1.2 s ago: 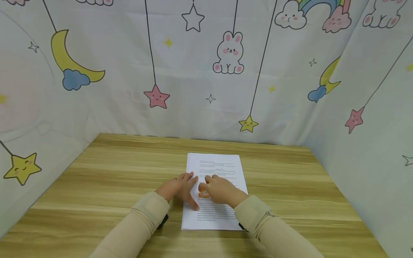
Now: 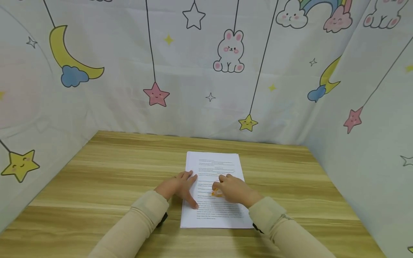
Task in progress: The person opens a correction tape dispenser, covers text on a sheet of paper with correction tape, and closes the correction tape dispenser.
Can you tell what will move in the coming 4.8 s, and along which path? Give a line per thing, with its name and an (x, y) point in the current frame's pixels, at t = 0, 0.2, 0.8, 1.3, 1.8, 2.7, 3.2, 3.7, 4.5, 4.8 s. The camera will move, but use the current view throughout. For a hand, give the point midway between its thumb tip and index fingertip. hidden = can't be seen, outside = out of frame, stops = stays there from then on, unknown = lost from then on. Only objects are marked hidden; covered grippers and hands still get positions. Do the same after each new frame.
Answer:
orange correction tape dispenser: (218, 193) (221, 193) (226, 191) (235, 189) (235, 192) (230, 193) (235, 194) (244, 193) (243, 189) (233, 190)
right hand: (214, 190) (217, 190) (222, 187) (232, 187) (231, 190) (226, 191) (231, 191) (239, 192) (239, 185) (230, 187)

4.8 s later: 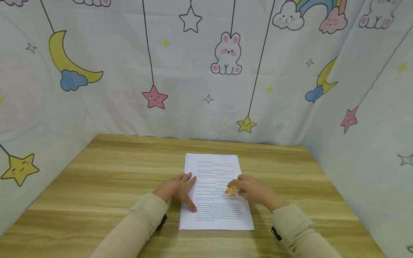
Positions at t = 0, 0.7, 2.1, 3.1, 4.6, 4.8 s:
orange correction tape dispenser: (232, 191) (207, 195) (208, 196) (221, 196) (236, 193) (238, 197)
right hand: (229, 188) (204, 191) (204, 193) (217, 194) (233, 191) (235, 194)

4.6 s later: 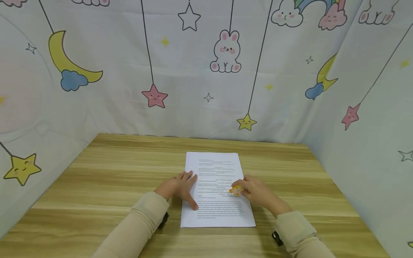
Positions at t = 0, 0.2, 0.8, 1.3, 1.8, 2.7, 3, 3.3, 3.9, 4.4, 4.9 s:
orange correction tape dispenser: (237, 191) (239, 194) (236, 193) (237, 194) (248, 194) (232, 193) (215, 198) (206, 198) (204, 199) (204, 199) (209, 199)
right hand: (233, 189) (236, 191) (233, 190) (234, 192) (242, 193) (228, 191) (211, 194) (203, 195) (201, 196) (201, 196) (205, 196)

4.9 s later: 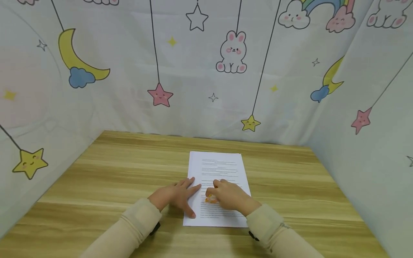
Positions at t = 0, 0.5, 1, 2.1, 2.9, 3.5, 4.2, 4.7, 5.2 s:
orange correction tape dispenser: (212, 199) (218, 195) (234, 194) (230, 200) (239, 200) (251, 200) (247, 198) (227, 199) (214, 202)
right hand: (208, 196) (215, 191) (230, 192) (225, 197) (235, 198) (246, 198) (244, 194) (224, 196) (211, 199)

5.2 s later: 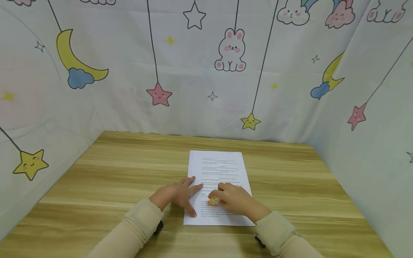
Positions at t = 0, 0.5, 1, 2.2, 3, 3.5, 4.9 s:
orange correction tape dispenser: (214, 201) (213, 202) (213, 202) (237, 203) (243, 197) (231, 205) (206, 206)
right hand: (212, 198) (209, 200) (210, 199) (232, 200) (239, 194) (228, 201) (202, 204)

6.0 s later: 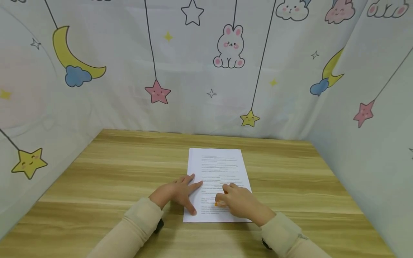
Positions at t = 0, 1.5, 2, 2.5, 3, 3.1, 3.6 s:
orange correction tape dispenser: (221, 203) (244, 202) (241, 204) (249, 203) (256, 203) (257, 204) (253, 196)
right hand: (215, 202) (240, 199) (237, 200) (242, 202) (249, 202) (251, 202) (247, 195)

